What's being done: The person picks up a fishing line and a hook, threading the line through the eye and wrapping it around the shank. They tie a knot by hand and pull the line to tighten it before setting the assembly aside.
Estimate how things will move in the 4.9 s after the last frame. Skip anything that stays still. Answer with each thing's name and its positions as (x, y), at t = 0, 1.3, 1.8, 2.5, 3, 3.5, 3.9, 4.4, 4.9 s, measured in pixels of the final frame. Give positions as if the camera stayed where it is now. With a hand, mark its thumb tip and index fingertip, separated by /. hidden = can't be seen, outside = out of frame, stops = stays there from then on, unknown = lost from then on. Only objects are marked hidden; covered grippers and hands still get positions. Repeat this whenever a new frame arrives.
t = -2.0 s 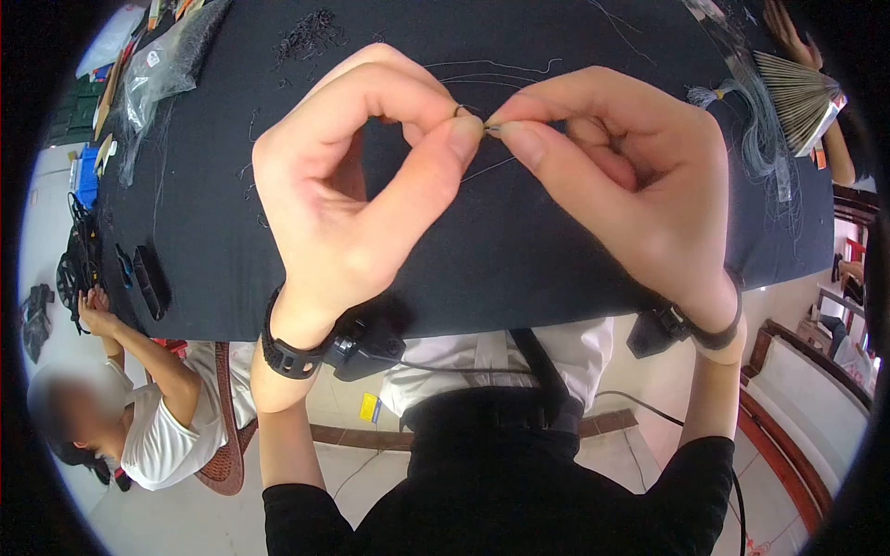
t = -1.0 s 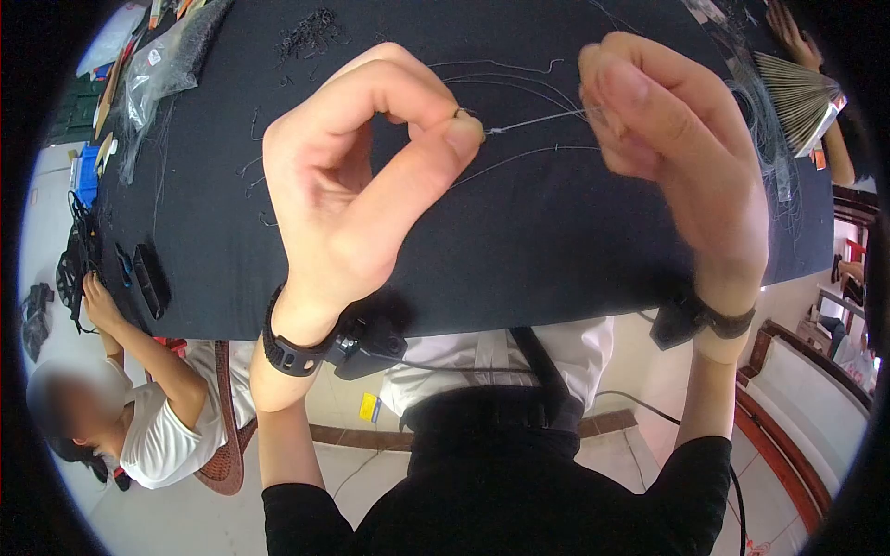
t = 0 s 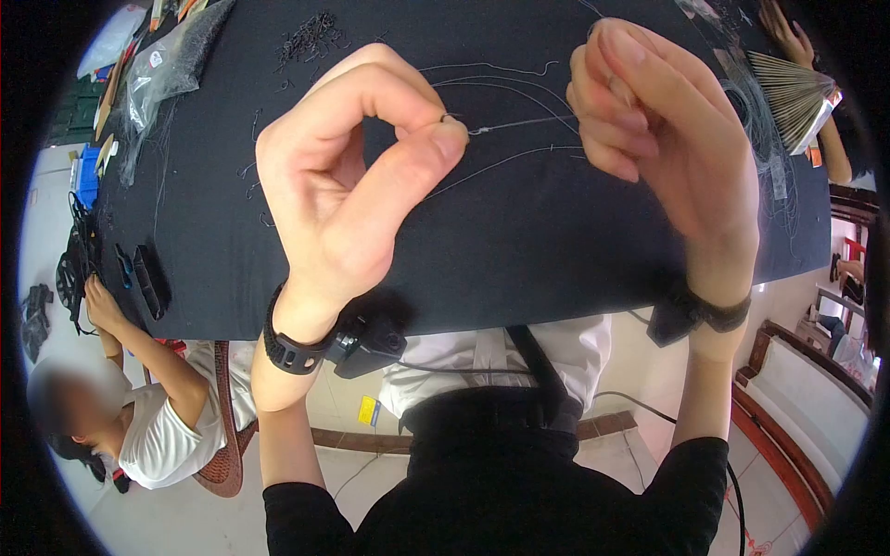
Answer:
thin grey fishing line: (535, 121) (387, 103) (388, 240) (383, 236) (383, 236) (383, 236) (383, 236) (387, 238) (330, 258)
left hand: (436, 144)/(430, 146) (221, 187)/(234, 199) (229, 254)/(234, 261) (218, 243)/(227, 240) (221, 248)/(227, 245) (218, 249)/(220, 244) (237, 235)/(237, 229) (239, 253)/(238, 245) (248, 248)/(260, 235)
right hand: (621, 21)/(631, 104) (585, 55)/(555, 98) (587, 191)/(594, 222) (396, 30)/(402, 22) (401, 22)/(397, 12) (416, 59)/(431, 51) (509, 220)/(514, 205) (480, 230)/(486, 214) (331, 241)/(310, 211)

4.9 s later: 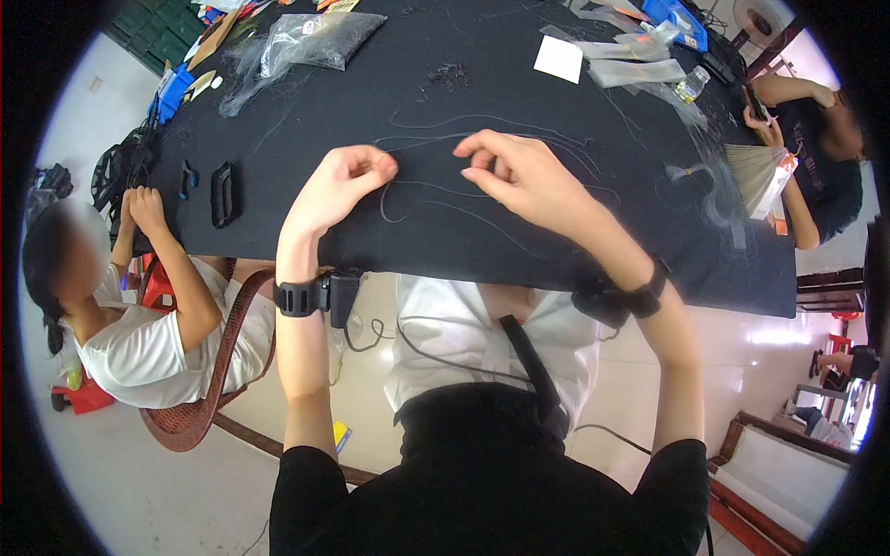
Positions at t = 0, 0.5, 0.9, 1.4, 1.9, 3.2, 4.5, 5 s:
thin grey fishing line: (438, 204) (482, 204) (525, 166) (533, 202) (530, 223) (442, 218) stops
left hand: (393, 171)/(395, 172) (479, 124)/(492, 135) (490, 169)/(492, 187) (507, 191)/(509, 173) (518, 218)/(515, 215) (578, 227)/(575, 223) (581, 230)/(584, 226) (582, 231)/(584, 227)
right hand: (471, 174)/(464, 157) (495, 132)/(492, 131) (611, 161)/(604, 164) (609, 216)/(612, 226) (616, 219)/(615, 230) (606, 240)/(608, 228) stops

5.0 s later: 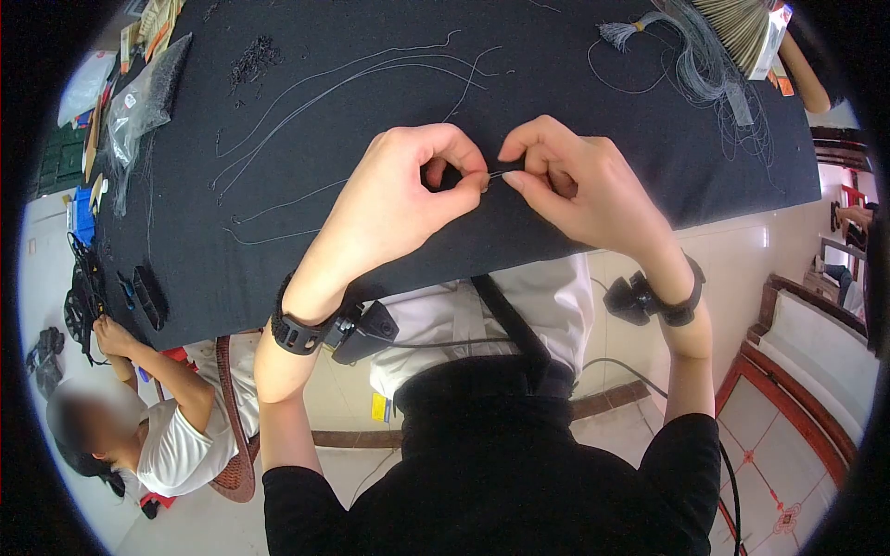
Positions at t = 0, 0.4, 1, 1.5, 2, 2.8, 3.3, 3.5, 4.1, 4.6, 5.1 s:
thin grey fishing line: (309, 234) (307, 235) (303, 232) (312, 232) (288, 235) (296, 237) (292, 235) (291, 233) (291, 243) stops
small dark fishing hook: (489, 177) (491, 183) (490, 184) (488, 173) (486, 159) (477, 164) (469, 160) (471, 160) (478, 160) (479, 172) (479, 183)
left hand: (474, 186)/(477, 176) (475, 185)/(478, 175) (473, 185)/(484, 169) (484, 182)/(486, 172) (476, 151)/(476, 158) (472, 157)/(468, 165) (463, 150)/(460, 164) (461, 145)/(458, 159) (466, 160)/(463, 168) (477, 174)/(473, 181) (474, 180)/(468, 189)
right hand: (516, 182)/(516, 163) (520, 179)/(516, 171) (512, 181)/(511, 171) (512, 179)/(512, 168) (523, 168)/(508, 171) (519, 146)/(476, 158) (516, 139)/(474, 152) (515, 138)/(470, 149) (503, 222)/(481, 240) (501, 185)/(487, 144) (502, 188)/(487, 167)

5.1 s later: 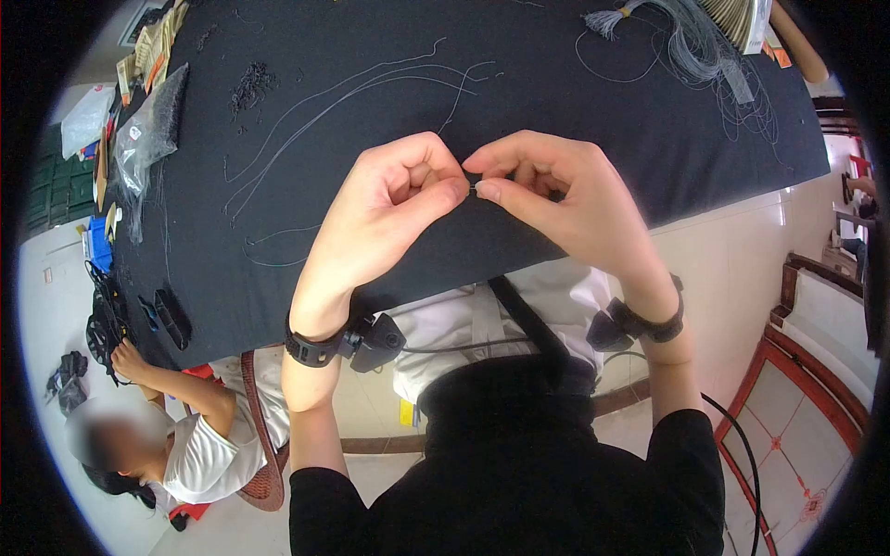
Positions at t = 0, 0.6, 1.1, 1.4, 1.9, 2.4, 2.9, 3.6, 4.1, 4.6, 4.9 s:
small dark fishing hook: (473, 188) (479, 192) (484, 195) (488, 198) (489, 195) (484, 195) (483, 213) stops
left hand: (464, 186)/(460, 196) (464, 183)/(467, 186) (457, 182)/(465, 181) (456, 183)/(464, 177) (459, 179)/(465, 180) (462, 187)/(468, 182) (465, 183)/(471, 175) (442, 174)/(443, 170) (448, 169)/(446, 170) (442, 179)/(441, 177) (444, 180)/(441, 177)
right hand: (494, 191)/(478, 171) (491, 184)/(491, 171) (490, 184)/(484, 164) (490, 179)/(478, 154) (492, 178)/(482, 160) (496, 184)/(481, 163) (492, 181)/(484, 158) (494, 229)/(499, 216) (506, 199)/(511, 186) (499, 158)/(507, 152) (496, 162)/(502, 158)

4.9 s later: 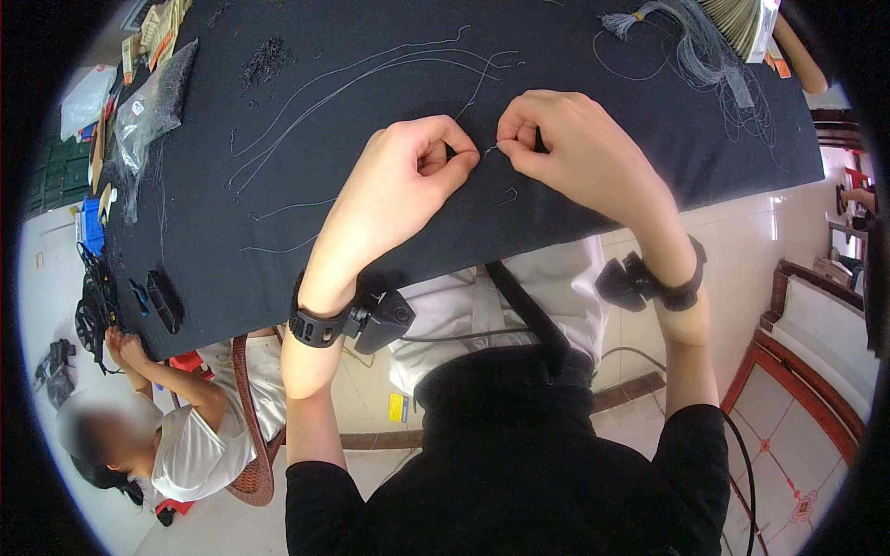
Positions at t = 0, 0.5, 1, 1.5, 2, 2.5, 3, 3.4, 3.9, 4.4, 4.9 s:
small dark fishing hook: (509, 195) (509, 195) (507, 196) (498, 165) (492, 167) (495, 159) hidden hidden hidden hidden (454, 179)
left hand: (467, 160)/(464, 158) (470, 162)/(467, 159) (473, 165)/(470, 162) (479, 151)/(487, 154) (479, 160)/(485, 160) (479, 152)/(487, 155) (482, 151)/(489, 152) (478, 157)/(482, 159) (454, 156)/(450, 156) (440, 154)/(436, 157) (439, 153)/(435, 157)
right hand: (520, 146)/(524, 143) (539, 140)/(543, 133) (524, 194)/(534, 185) (517, 170)/(527, 161) (512, 184)/(515, 169) (516, 160)/(521, 152) (504, 165)/(516, 170) (501, 183)/(527, 185) (477, 192)/(502, 190) (489, 167)/(502, 165) (475, 172)/(486, 167)

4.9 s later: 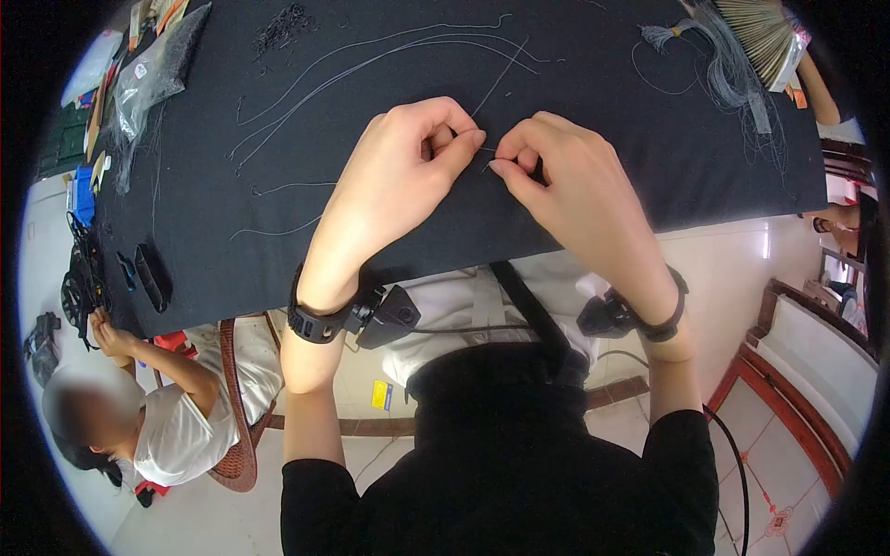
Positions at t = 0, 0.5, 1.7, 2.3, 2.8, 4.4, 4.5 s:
small dark fishing hook: (487, 170) hidden (489, 160) (481, 159) (487, 160) (487, 148) hidden
left hand: (473, 141)/(467, 144) (472, 131)/(462, 139) (473, 157)/(472, 154) (468, 148)/(462, 156) (473, 159)/(471, 159) (460, 149)/(464, 151) (460, 148)/(464, 149)
right hand: (511, 165)/(520, 162) (545, 193)/(550, 187) (506, 156)/(517, 152) (502, 158)/(516, 156) (506, 159)/(517, 159) (510, 156)/(516, 148) unknown

